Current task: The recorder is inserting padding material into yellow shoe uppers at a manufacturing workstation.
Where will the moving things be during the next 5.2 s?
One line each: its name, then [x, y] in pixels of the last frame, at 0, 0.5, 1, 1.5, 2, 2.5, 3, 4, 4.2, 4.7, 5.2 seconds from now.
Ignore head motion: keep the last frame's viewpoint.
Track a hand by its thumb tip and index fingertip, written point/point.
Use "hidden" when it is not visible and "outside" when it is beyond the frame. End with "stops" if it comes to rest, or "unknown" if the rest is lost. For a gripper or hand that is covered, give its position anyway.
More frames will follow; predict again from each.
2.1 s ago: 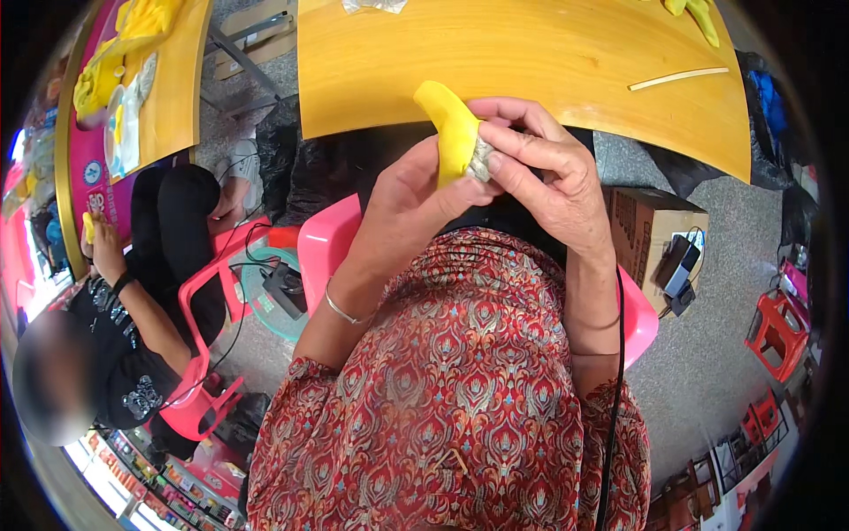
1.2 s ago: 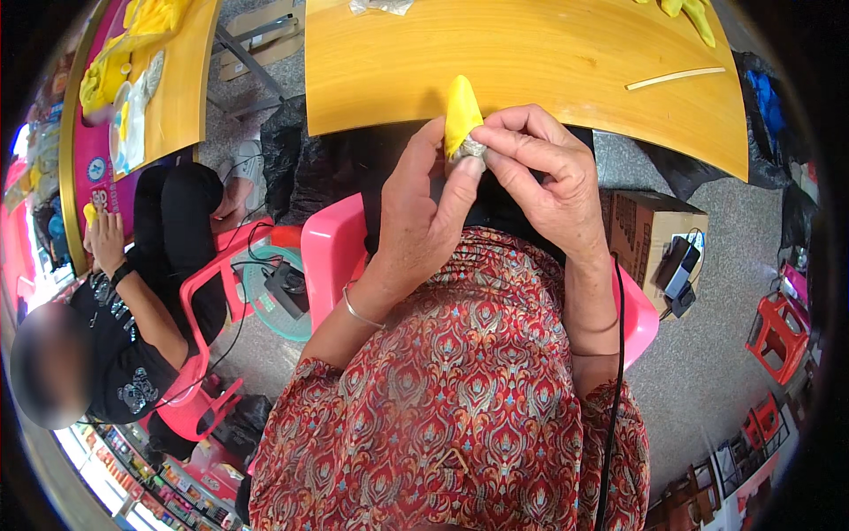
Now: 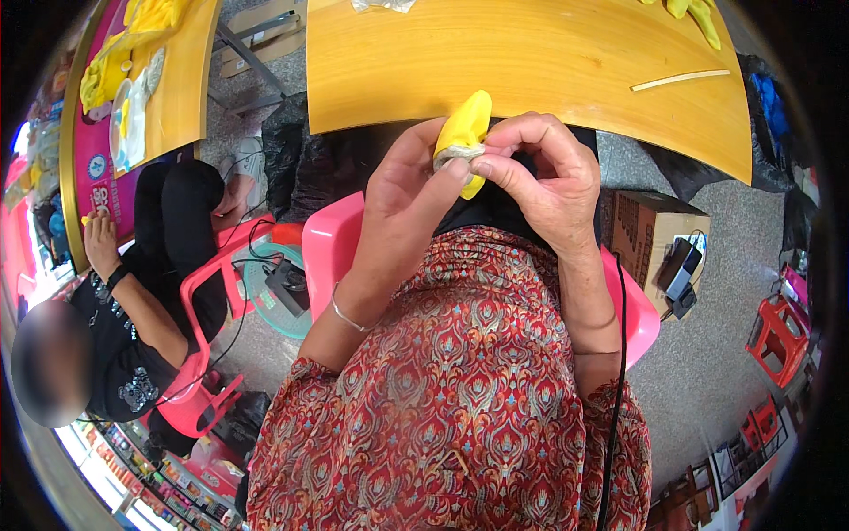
yellow fabric shoe upper: [463, 133] [447, 135] [430, 124] [436, 123] [440, 124] [423, 142] [443, 149] [418, 147] [429, 150] [414, 150] [434, 150]
grey padding pouch: [459, 157] [443, 161] [430, 150] [434, 152] [429, 151] [415, 162] [459, 158] [451, 148] hidden hidden hidden
left hand: [458, 164]/[459, 121] [456, 161]/[448, 124] [438, 144]/[419, 113] [443, 148]/[422, 107] [449, 149]/[436, 105] [429, 152]/[408, 114] [422, 133]/[458, 116] [440, 170]/[442, 107] [454, 163]/[457, 116] [440, 161]/[447, 112] [413, 161]/[436, 124]
right hand: [478, 164]/[490, 145] [472, 162]/[481, 152] [470, 160]/[486, 145] [466, 161]/[470, 155] [465, 164]/[471, 163] [451, 172]/[460, 168] [473, 153]/[475, 148] [444, 229]/[433, 153] [448, 205]/[435, 144] [437, 229]/[426, 158] [450, 188]/[434, 140]

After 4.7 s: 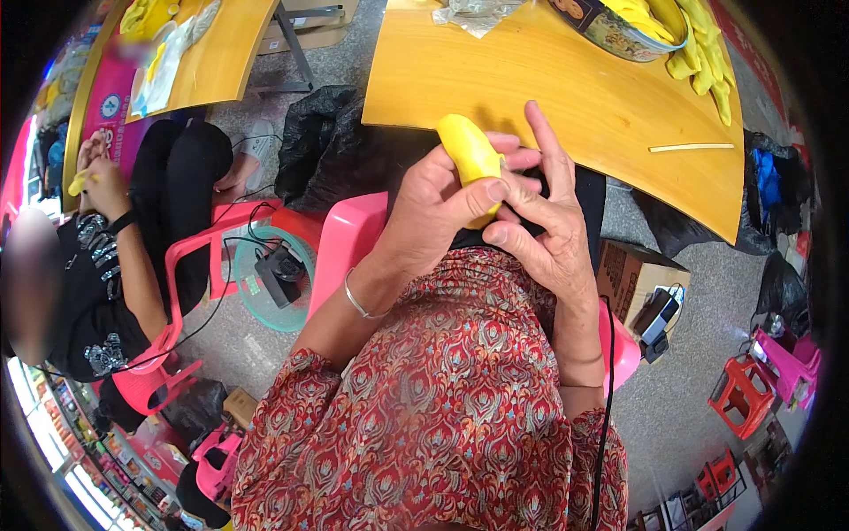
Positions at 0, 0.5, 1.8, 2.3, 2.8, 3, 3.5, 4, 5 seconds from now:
yellow fabric shoe upper: [475, 161] [492, 166] [479, 167] [475, 169] [490, 189] [490, 195] [505, 177] [476, 173] [463, 175]
grey padding pouch: hidden hidden [505, 183] [509, 184] [512, 186] [517, 185] [526, 182] [498, 179] [479, 179]
left hand: [501, 176]/[507, 136] [475, 169]/[493, 143] [489, 188]/[503, 142] [500, 196]/[512, 153] [485, 169]/[510, 158] [494, 176]/[512, 172] [464, 167]/[483, 146] [463, 170]/[462, 127] [446, 142]/[480, 142]
right hand: [478, 236]/[484, 170] [501, 201]/[493, 157] [503, 221]/[500, 178] [477, 264]/[492, 177] [510, 197]/[519, 158] [513, 194]/[517, 144] [538, 167]/[531, 154] [513, 184]/[515, 168] [499, 204]/[490, 173]

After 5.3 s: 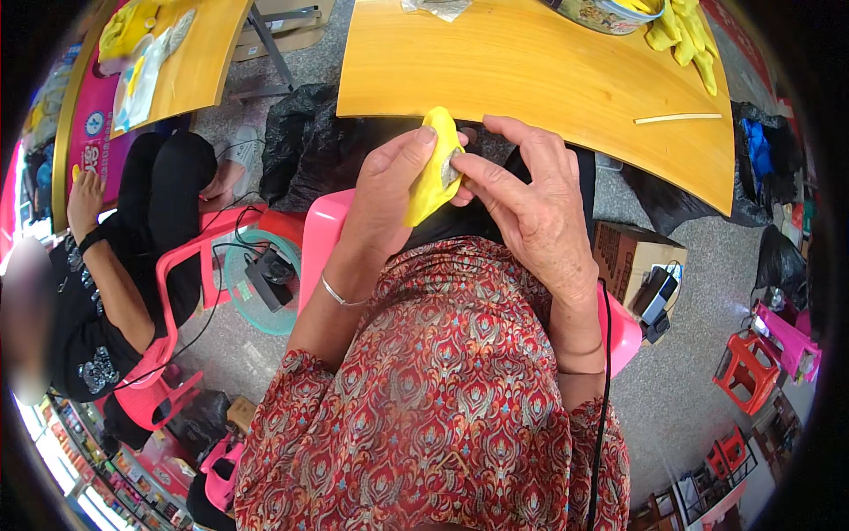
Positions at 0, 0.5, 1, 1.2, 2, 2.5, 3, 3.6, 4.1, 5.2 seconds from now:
yellow fabric shoe upper: [436, 167] [437, 174] [436, 178] [439, 175] [447, 169] [441, 163] [460, 151] [456, 178] [432, 172] [447, 183]
left hand: [420, 131]/[460, 140] [429, 133]/[461, 142] [432, 144]/[456, 149] [433, 147]/[454, 149] [445, 138]/[464, 145] [444, 131]/[457, 139] [469, 192]/[477, 137] [481, 196]/[494, 159] [467, 197]/[461, 145] [411, 147]/[501, 132]
right hand: [481, 187]/[468, 158] [467, 202]/[466, 183] [458, 204]/[463, 200] [461, 205]/[465, 195] [450, 207]/[453, 186] [458, 195]/[464, 184] [483, 173]/[493, 168] [459, 267]/[467, 194] [466, 239]/[471, 188] [472, 224]/[468, 186]

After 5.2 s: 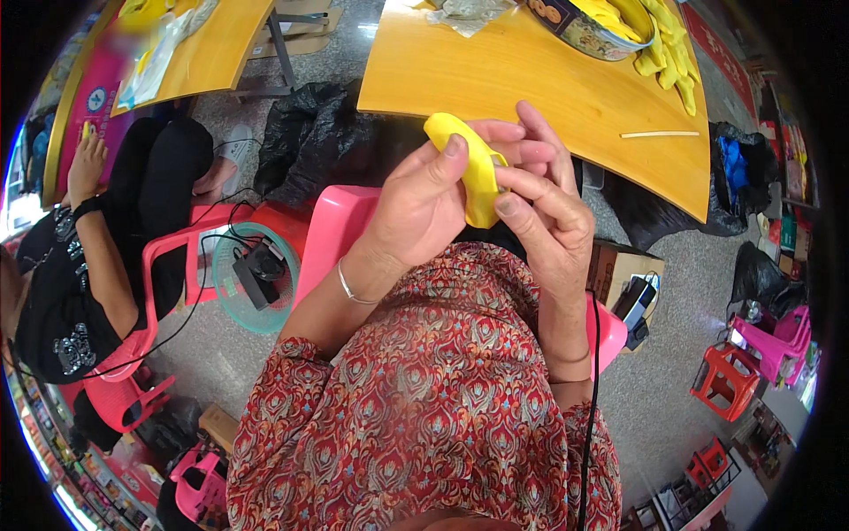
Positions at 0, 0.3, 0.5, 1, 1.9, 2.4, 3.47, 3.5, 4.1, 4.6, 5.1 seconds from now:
yellow fabric shoe upper: [474, 165] [470, 166] [463, 161] [462, 172] [455, 161] [456, 166] [484, 136] [480, 136] [475, 135] [476, 135] [484, 142]
grey padding pouch: hidden [493, 165] [484, 168] [491, 201] [471, 167] [468, 167] [501, 164] [499, 164] [497, 160] [501, 156] [516, 157]
left hand: [450, 128]/[517, 129] [437, 124]/[512, 133] [421, 118]/[504, 123] [481, 188]/[518, 146] [446, 120]/[501, 120] [437, 115]/[505, 119] [481, 167]/[493, 123] [482, 170]/[492, 125] [486, 168]/[496, 113] [489, 162]/[493, 113] [504, 182]/[498, 113]
right hand: [493, 203]/[493, 167] [491, 206]/[490, 175] [489, 214]/[497, 170] [469, 252]/[478, 172] [476, 199]/[473, 161] [479, 208]/[489, 184] [487, 199]/[508, 189] [487, 199]/[509, 188] [488, 199]/[498, 188] [490, 198]/[498, 179] [498, 192]/[507, 176]

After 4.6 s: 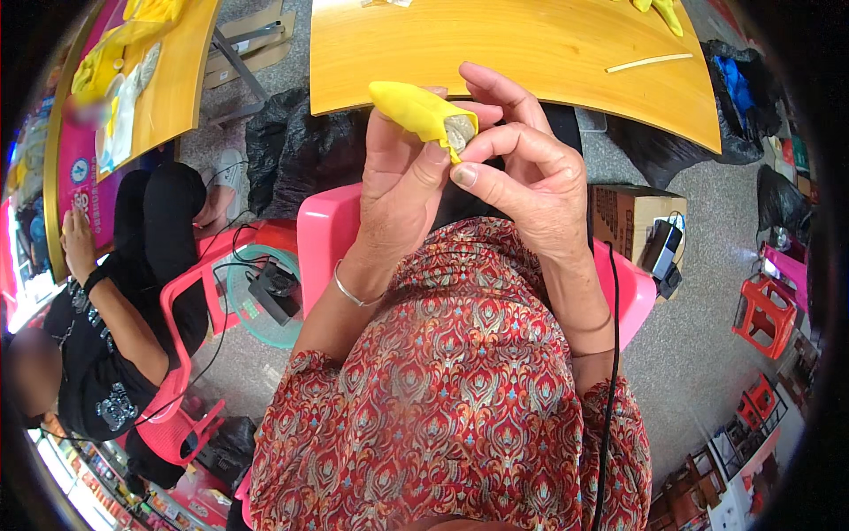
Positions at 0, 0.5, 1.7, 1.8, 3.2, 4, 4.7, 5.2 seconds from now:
yellow fabric shoe upper: [422, 114] [435, 119] [465, 121] [464, 126] [446, 148] [439, 156] [453, 120] [445, 122]
grey padding pouch: [458, 130] [476, 126] hidden hidden [458, 160] [453, 162] [462, 138] [468, 118]
left hand: [445, 140]/[436, 83] [470, 157]/[442, 82] [476, 162]/[464, 104] [455, 156]/[459, 107] [427, 118]/[463, 136] [435, 118]/[459, 147] [431, 123]/[434, 88] [441, 128]/[431, 96]
right hand: [457, 181]/[461, 157] [465, 172]/[471, 151] [495, 153]/[500, 137] [497, 155]/[495, 141] [508, 141]/[498, 128] [492, 149]/[482, 138] [485, 147]/[490, 132] [475, 148]/[489, 133]

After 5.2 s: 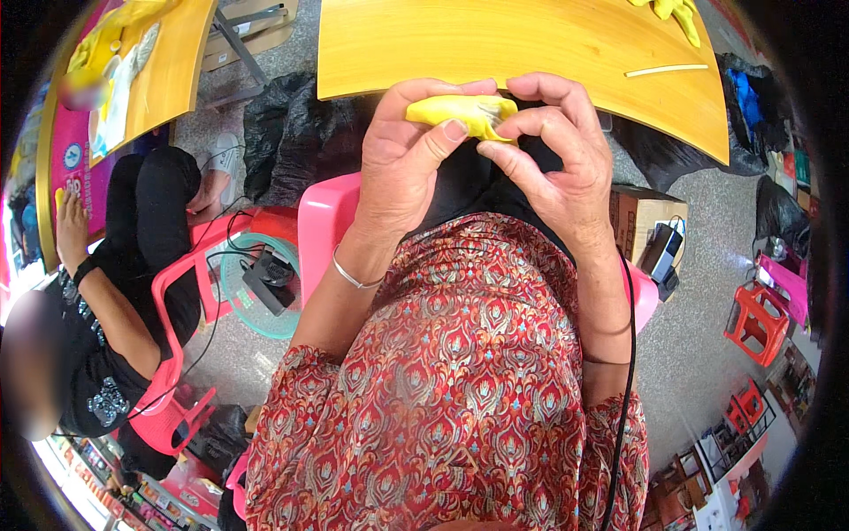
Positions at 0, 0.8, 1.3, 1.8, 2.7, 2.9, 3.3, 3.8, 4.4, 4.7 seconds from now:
yellow fabric shoe upper: [464, 114] [463, 118] [463, 115] [458, 112] [470, 124] [472, 127] [461, 129] [466, 139] [482, 134] [497, 141]
left hand: [460, 121]/[451, 86] [457, 123]/[448, 89] [465, 127]/[453, 91] [464, 126]/[452, 90] [481, 141]/[473, 104] [472, 130]/[465, 99] [430, 103]/[446, 86] [477, 137]/[482, 101] [457, 102]/[480, 90] [448, 133]/[437, 87]
right hand: [493, 144]/[510, 130] [496, 155]/[508, 136] [491, 151]/[509, 140] [489, 135]/[500, 124] [498, 142]/[503, 117] [502, 142]/[508, 117] [486, 170]/[492, 140] [481, 228]/[478, 154] [505, 142]/[498, 127] [522, 137]/[511, 125]

